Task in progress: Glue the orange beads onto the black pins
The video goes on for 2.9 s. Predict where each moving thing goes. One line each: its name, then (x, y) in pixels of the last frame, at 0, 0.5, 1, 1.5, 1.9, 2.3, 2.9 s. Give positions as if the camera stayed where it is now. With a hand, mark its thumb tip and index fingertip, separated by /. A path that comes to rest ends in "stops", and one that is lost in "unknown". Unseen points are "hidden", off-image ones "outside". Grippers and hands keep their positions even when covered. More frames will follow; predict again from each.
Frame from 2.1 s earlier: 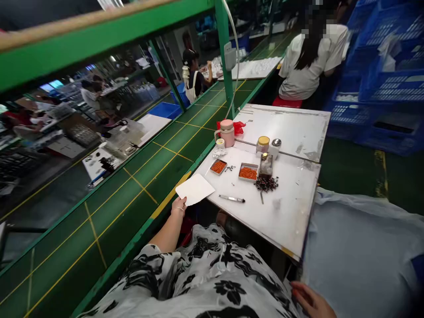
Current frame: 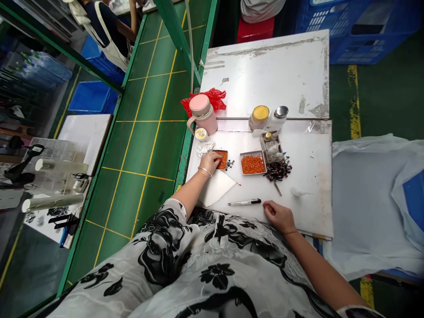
small bunch of orange beads: hidden (210, 174) (210, 184) stops
left hand: (219, 160)/(222, 158) (213, 174)/(216, 172) (214, 182)/(214, 180) (211, 178)/(211, 179) (221, 181)/(222, 180) (214, 179)/(214, 178) (215, 184)/(214, 180)

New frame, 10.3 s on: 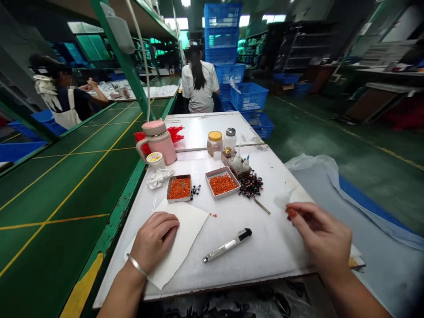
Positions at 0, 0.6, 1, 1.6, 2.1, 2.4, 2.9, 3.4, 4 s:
white needle-tip glue bottle: (237, 163) (236, 163) (215, 197) (210, 222) (207, 199) (207, 203) stops
left hand: (175, 225)/(180, 226) (162, 223)/(166, 222) (147, 216)/(153, 212) (163, 231)/(167, 222) (156, 226)/(162, 221) (152, 223)/(159, 220) stops
right hand: (289, 212)/(287, 209) (237, 150)/(239, 152) (211, 185)/(211, 187) (201, 228)/(199, 220) (193, 208)/(194, 200) (196, 207)/(197, 202) stops

